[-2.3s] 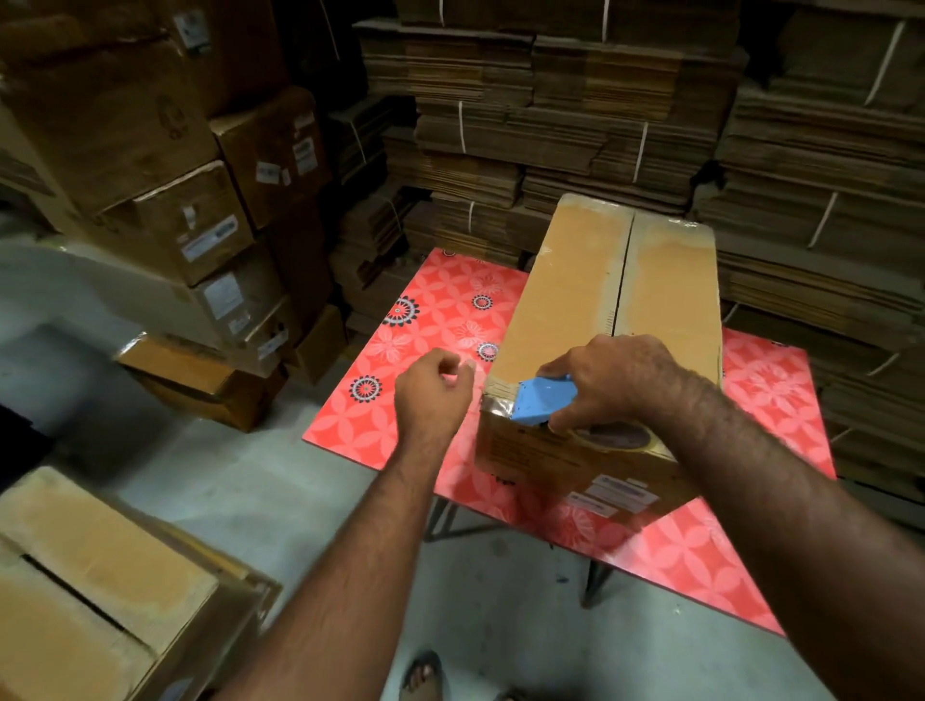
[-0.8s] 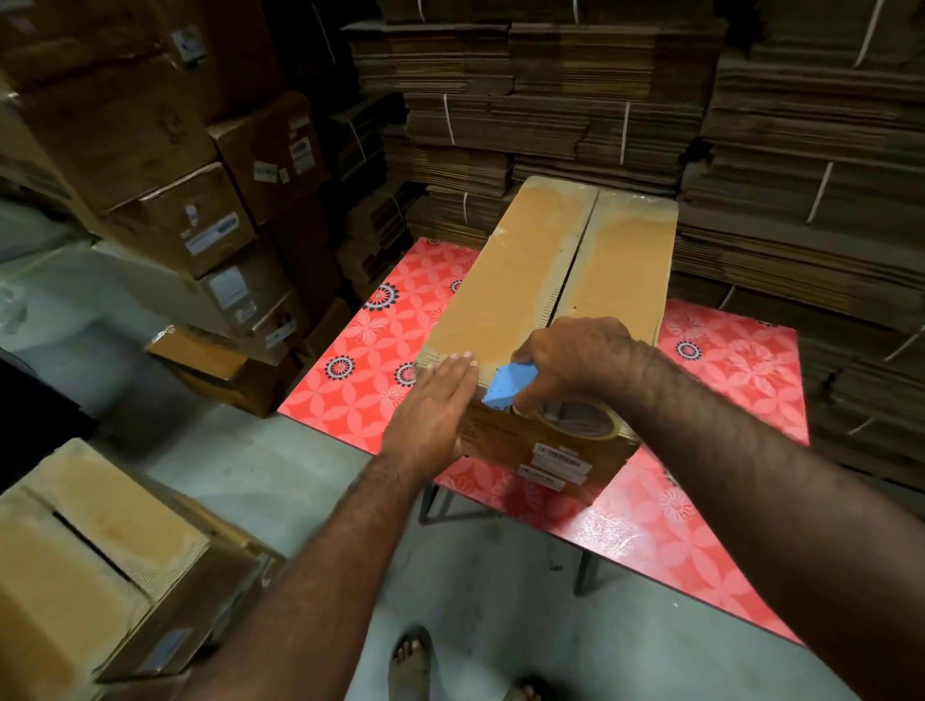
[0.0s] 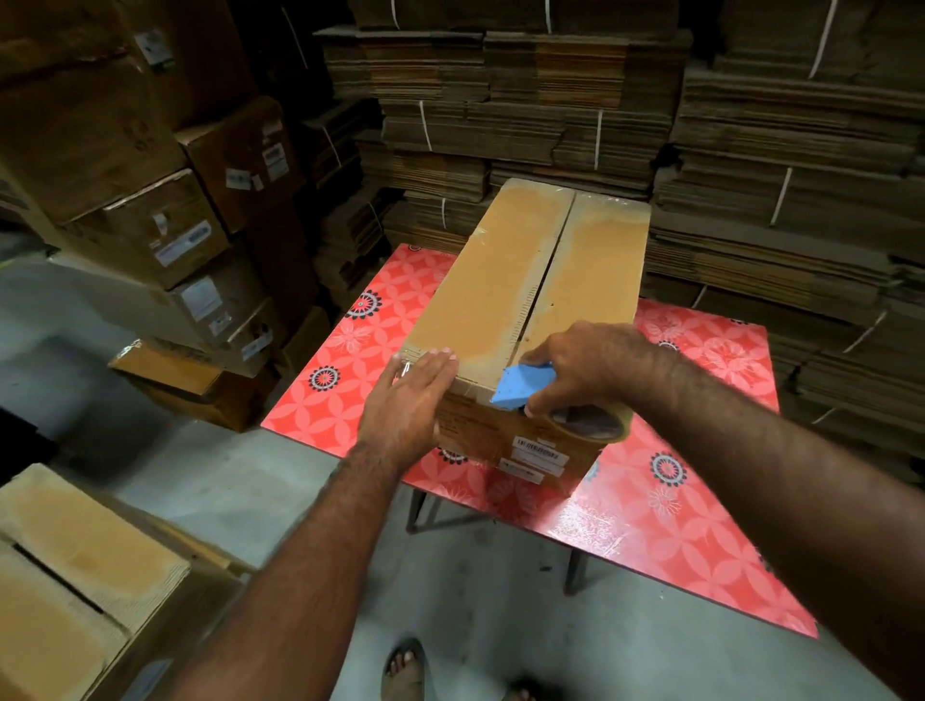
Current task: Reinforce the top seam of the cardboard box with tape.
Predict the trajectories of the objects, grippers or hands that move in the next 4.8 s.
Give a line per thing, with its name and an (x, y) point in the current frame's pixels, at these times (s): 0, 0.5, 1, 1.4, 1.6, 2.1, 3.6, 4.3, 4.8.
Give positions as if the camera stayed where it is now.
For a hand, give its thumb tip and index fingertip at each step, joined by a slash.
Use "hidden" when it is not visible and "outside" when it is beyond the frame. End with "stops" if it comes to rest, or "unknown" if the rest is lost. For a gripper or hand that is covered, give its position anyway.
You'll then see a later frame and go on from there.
blue tape dispenser with tape roll: (554, 400) (563, 405) (613, 421) (644, 430) (651, 441) (648, 436) (672, 478) (658, 480) (651, 488)
left hand: (424, 415)/(453, 352) (465, 444)/(485, 373) (499, 435)/(523, 369) (512, 451)/(540, 382) (514, 449)/(538, 385) (532, 455)/(567, 391) (625, 431)/(614, 392) (621, 423)/(606, 391) (632, 438)/(608, 388)
right hand: (521, 410)/(520, 358) (528, 420)/(527, 360) (574, 431)/(572, 374) (614, 441)/(603, 379) (626, 450)/(615, 389) (621, 446)/(610, 384) (652, 481)/(651, 424) (649, 488)/(653, 455) (677, 460)/(682, 433)

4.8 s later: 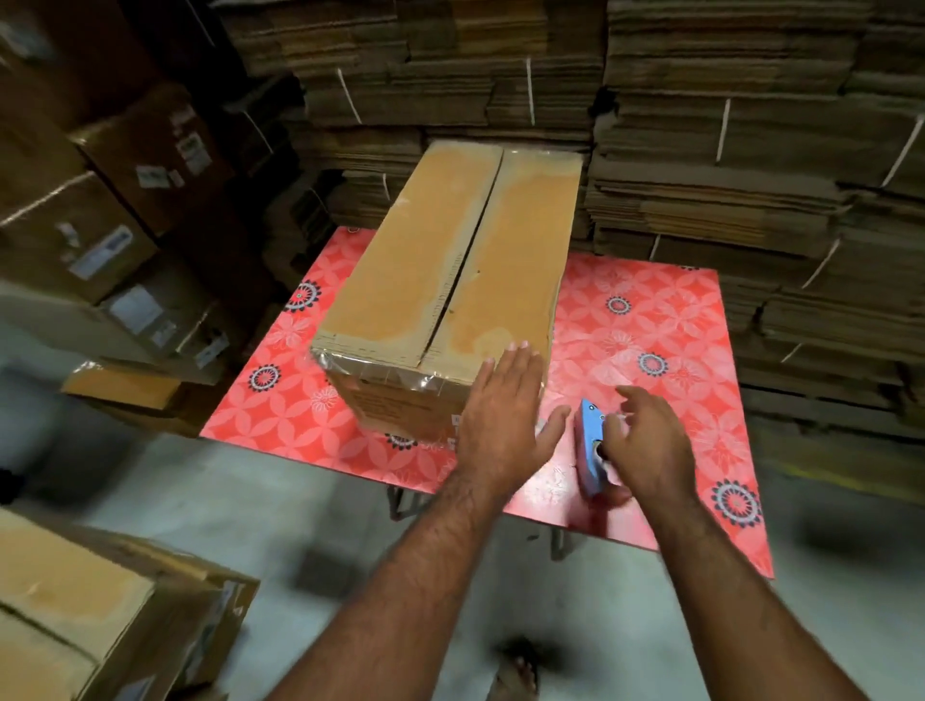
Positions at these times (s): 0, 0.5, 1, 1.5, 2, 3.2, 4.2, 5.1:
blue tape dispenser with tape roll: (598, 449) (619, 462) stops
left hand: (558, 403)/(531, 353) (277, 336)/(283, 322) (311, 341)/(319, 319) (292, 367)/(297, 328) (247, 326)/(319, 331) (252, 318)/(313, 316) (343, 358)/(351, 322) (365, 375)/(391, 321)
right hand: (614, 419)/(620, 390) (316, 336)/(330, 324) (332, 359)/(345, 332) (328, 356)/(350, 323) (304, 342)/(354, 326) (364, 392)/(352, 328) (375, 356)/(395, 332) (420, 377)/(444, 335)

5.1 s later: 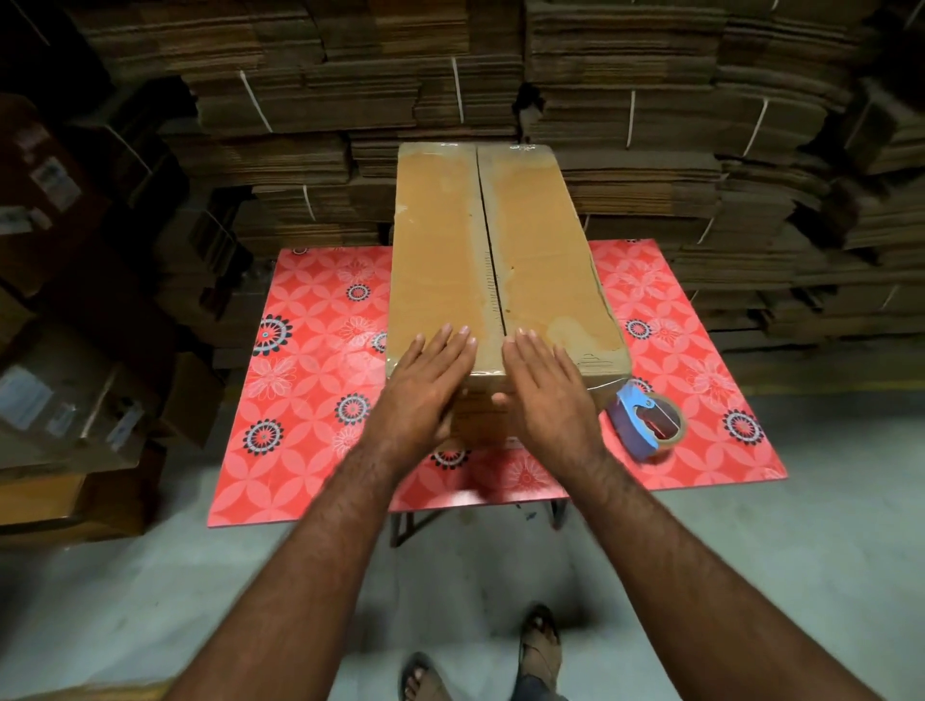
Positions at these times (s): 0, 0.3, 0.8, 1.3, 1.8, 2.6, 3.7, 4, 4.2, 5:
left hand: (443, 401)/(468, 338) (468, 423)/(486, 355) (489, 397)/(508, 359) (509, 394)/(524, 356) (526, 407)/(543, 355) (611, 388)/(616, 359) (620, 400)/(625, 343) (594, 387)/(611, 360) (601, 370)/(613, 361) (618, 338)/(627, 361)
right hand: (504, 388)/(517, 341) (526, 423)/(543, 362) (545, 382)/(539, 353) (561, 374)/(555, 350) (580, 377)/(576, 348) (634, 385)/(630, 359) (663, 346)/(627, 339) (608, 378)/(635, 363) (599, 394)/(636, 371) (598, 433)/(648, 379)

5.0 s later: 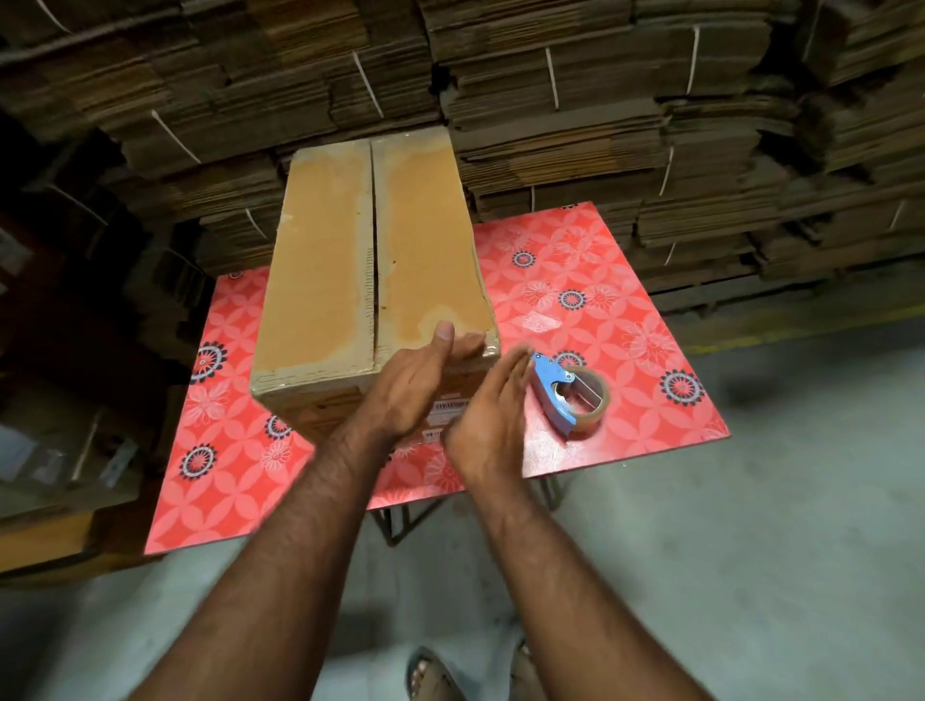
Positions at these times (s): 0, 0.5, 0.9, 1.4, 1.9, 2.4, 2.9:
long brown cardboard box: (374, 285) (374, 285) (374, 285) (374, 285) (374, 285) (376, 296) (395, 323)
left hand: (447, 322)/(484, 342) (447, 315)/(488, 346) (432, 403)/(455, 348) (421, 407)/(453, 339) (429, 411)/(455, 343) (307, 355)/(265, 328) (307, 408)/(281, 369)
right hand: (477, 419)/(525, 356) (446, 409)/(514, 376) (482, 406)/(511, 325) (481, 352)/(484, 304) (490, 368)/(510, 322) (442, 328)/(475, 307) (465, 365)/(503, 336)

